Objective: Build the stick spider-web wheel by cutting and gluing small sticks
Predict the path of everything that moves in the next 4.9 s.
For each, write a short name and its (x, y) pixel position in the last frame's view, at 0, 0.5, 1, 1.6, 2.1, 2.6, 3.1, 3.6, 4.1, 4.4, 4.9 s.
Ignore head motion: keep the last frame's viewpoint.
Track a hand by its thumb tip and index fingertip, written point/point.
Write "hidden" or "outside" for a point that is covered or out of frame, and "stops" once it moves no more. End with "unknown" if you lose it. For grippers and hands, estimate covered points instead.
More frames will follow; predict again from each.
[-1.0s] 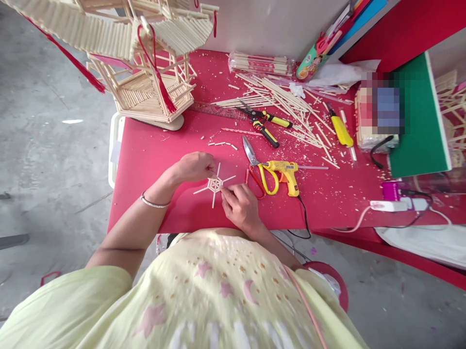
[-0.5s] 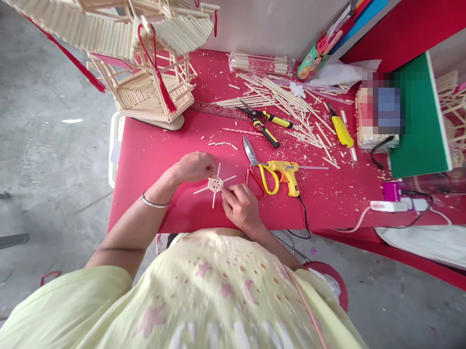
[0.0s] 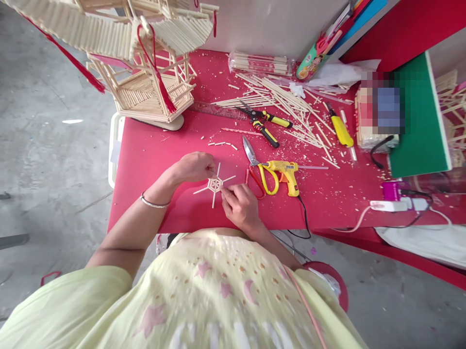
scissors with red and yellow handles: (257, 167) (257, 167) (257, 167) (260, 169) (234, 186) stops
left hand: (212, 174)/(211, 177) (212, 171)/(211, 175) (211, 163)/(208, 165) (218, 141)/(217, 141) (202, 143)/(201, 143) (201, 143)/(201, 142) (200, 143)/(201, 139) (202, 145)/(202, 144) stops
right hand: (226, 197)/(219, 188) (226, 197)/(218, 187) (229, 195)/(221, 186) (265, 186)/(262, 176) (235, 182)/(229, 180) (210, 143)/(210, 141) (218, 161)/(218, 162) (220, 170)/(218, 171) (220, 173)/(220, 174) (222, 171)/(223, 173) (221, 178)/(221, 179)

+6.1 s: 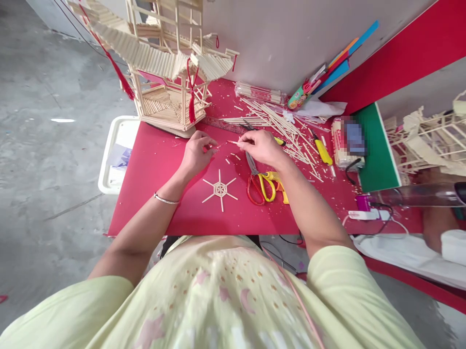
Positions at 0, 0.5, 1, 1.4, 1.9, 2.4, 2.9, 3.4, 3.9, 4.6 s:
tiny cut stick piece: hidden hidden hidden (229, 162) (224, 181) stops
left hand: (219, 149)/(216, 148) (239, 155)/(233, 156) (215, 147)/(213, 148) (216, 149)/(215, 150) (215, 148)/(215, 150) (215, 149)/(215, 150) (216, 153)/(216, 154) (218, 164)/(218, 167) stops
right hand: (239, 144)/(237, 145) (242, 170)/(239, 167) (242, 155)/(242, 153) (235, 164)/(236, 165) (228, 182)/(229, 183) (226, 183)/(227, 185) (225, 183)/(225, 185) stops

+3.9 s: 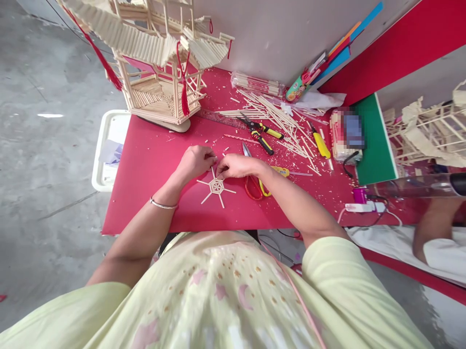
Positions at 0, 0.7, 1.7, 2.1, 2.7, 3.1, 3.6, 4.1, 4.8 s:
tiny cut stick piece: (218, 175) (218, 176) (220, 178) (220, 178) (219, 179) (219, 178) (231, 154) (223, 152) (234, 169)
left hand: (216, 159)/(215, 163) (217, 160)/(216, 164) (218, 163)/(217, 167) (218, 163)/(217, 167) (218, 161)/(218, 165) (217, 156)/(215, 152) (234, 158)/(228, 157) (227, 156)/(222, 151) (235, 171)/(231, 170)
right hand: (222, 178)/(220, 180) (222, 179)/(219, 181) (223, 181)/(222, 182) (222, 180)/(222, 182) (222, 180)/(222, 182) (223, 178)/(222, 180) (232, 153)/(229, 155) (222, 201)/(226, 195) (240, 172)/(235, 167)

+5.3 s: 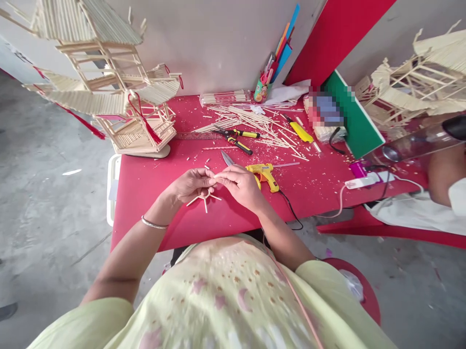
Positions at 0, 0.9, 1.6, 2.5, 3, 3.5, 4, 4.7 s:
yellow hot glue gun: (265, 173) (266, 167) (236, 158) stops
tiny cut stick piece: (213, 177) (199, 163) (196, 165) stops
left hand: (215, 182)/(215, 180) (199, 164)/(197, 167) (196, 166)/(194, 168) stops
right hand: (218, 177)/(213, 178) (267, 177)/(269, 171) (232, 168)/(240, 163) stops

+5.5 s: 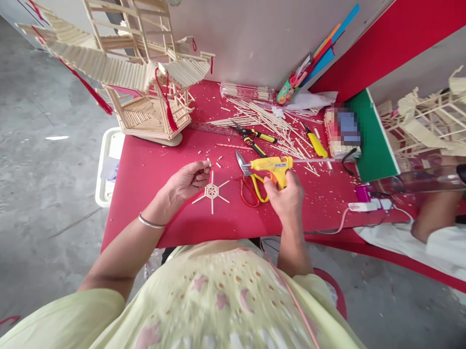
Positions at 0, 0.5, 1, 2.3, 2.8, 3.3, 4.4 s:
yellow hot glue gun: (275, 167) (292, 175) (295, 180) stops
scissors with red and yellow handles: (249, 176) (249, 176) (250, 176) (233, 169) (250, 177) (248, 177) (247, 173)
tiny cut stick piece: (209, 163) (211, 166) (206, 163) (206, 162) (197, 152) (200, 154) hidden
left hand: (209, 165)/(205, 167) (210, 166)/(206, 167) (206, 163)/(202, 165) (205, 162)/(203, 164) (198, 155)/(196, 154) (201, 157)/(200, 155) (198, 153)/(196, 149)
right hand: (268, 178)/(276, 177) (279, 184)/(285, 176) (257, 192)/(258, 173) (229, 183)/(238, 164) (244, 187)/(254, 173) (242, 184)/(254, 171) (287, 138)/(285, 139)

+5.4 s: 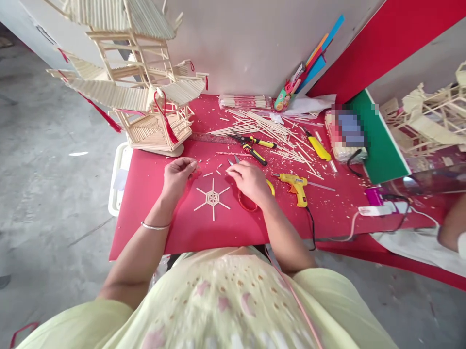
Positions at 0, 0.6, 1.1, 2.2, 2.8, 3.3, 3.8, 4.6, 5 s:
scissors with red and yellow handles: (248, 184) (248, 184) (248, 184) (248, 184) (248, 184) (244, 177) (251, 180) (228, 186) (228, 183)
short wooden stick: (231, 164) (212, 186) (216, 190) (217, 190) (212, 179) (212, 176) (212, 175) (202, 169) (205, 167)
left hand: (198, 164)/(196, 164) (205, 171)/(202, 168) (204, 191)/(207, 187) (200, 192)/(205, 191) (210, 179)/(212, 176) (211, 175)/(212, 173) stops
right hand: (232, 172)/(228, 173) (210, 181)/(211, 179) (218, 188)/(216, 189) (219, 191)/(222, 192) (214, 175)/(214, 177) (241, 188)/(241, 176) (247, 189)/(256, 171) (220, 197)/(227, 178) (217, 198)/(228, 178)

